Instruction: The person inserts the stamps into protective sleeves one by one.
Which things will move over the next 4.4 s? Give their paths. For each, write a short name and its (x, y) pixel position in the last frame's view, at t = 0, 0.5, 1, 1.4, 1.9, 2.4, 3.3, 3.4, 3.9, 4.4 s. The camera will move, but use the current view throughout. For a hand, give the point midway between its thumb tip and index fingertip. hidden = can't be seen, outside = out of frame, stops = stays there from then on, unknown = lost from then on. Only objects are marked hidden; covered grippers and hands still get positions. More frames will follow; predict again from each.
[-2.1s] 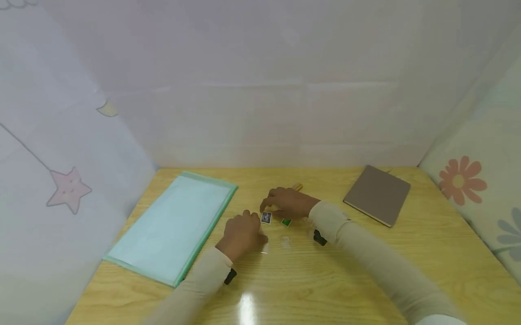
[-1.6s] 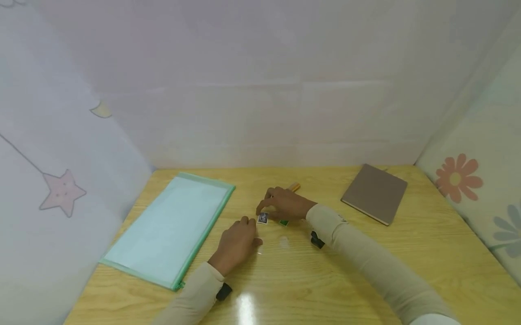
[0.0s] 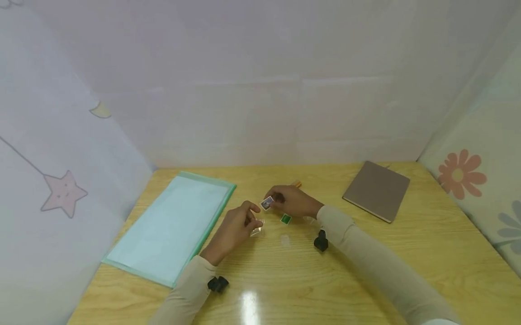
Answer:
clear plastic stamp sleeve: (257, 228) (259, 221) (261, 223) (262, 218) (261, 213) stops
right hand: (261, 203) (263, 211) (264, 214) (267, 210) (265, 207) (261, 206) (259, 205) (259, 205) (260, 207) (261, 209)

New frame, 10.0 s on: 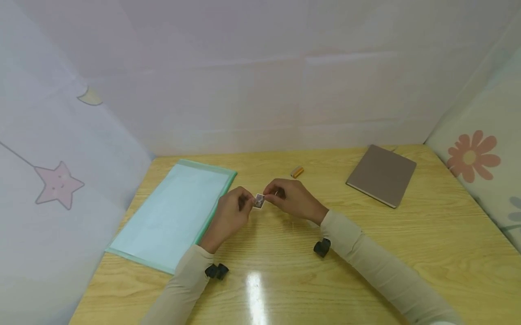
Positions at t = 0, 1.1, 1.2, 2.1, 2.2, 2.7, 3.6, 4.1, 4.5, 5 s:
dark blue stamp: (259, 200) (260, 221) stops
clear plastic stamp sleeve: (259, 201) (260, 222) stops
clear plastic stamp sleeve: (287, 227) (287, 227) (287, 227) (288, 227) (286, 227) hidden hidden (280, 224) (277, 220) (277, 219)
left hand: (248, 201) (245, 220) (245, 220) (276, 237) (276, 239) (272, 241) (271, 237) (274, 223) stops
right hand: (258, 198) (263, 209) (266, 205) (281, 201) (281, 202) (283, 203) (283, 203) (284, 198) stops

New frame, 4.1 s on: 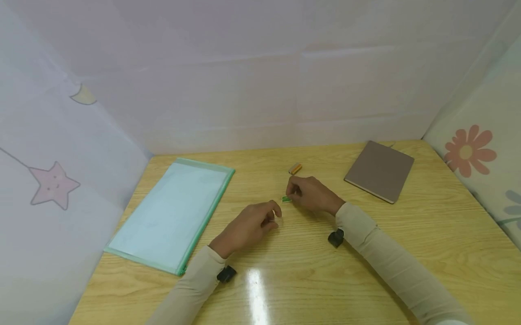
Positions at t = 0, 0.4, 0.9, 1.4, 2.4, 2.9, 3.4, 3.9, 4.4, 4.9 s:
green stamp: (287, 199) (285, 198) (285, 197) (286, 191) (272, 193) stops
clear plastic stamp sleeve: (278, 221) (275, 217) (275, 217) (272, 211) (270, 205) (269, 203) stops
left hand: (272, 221) (269, 218) (270, 218) (266, 212) (262, 209) (261, 208) stops
right hand: (282, 196) (281, 196) (280, 194) (280, 186) (271, 191) stops

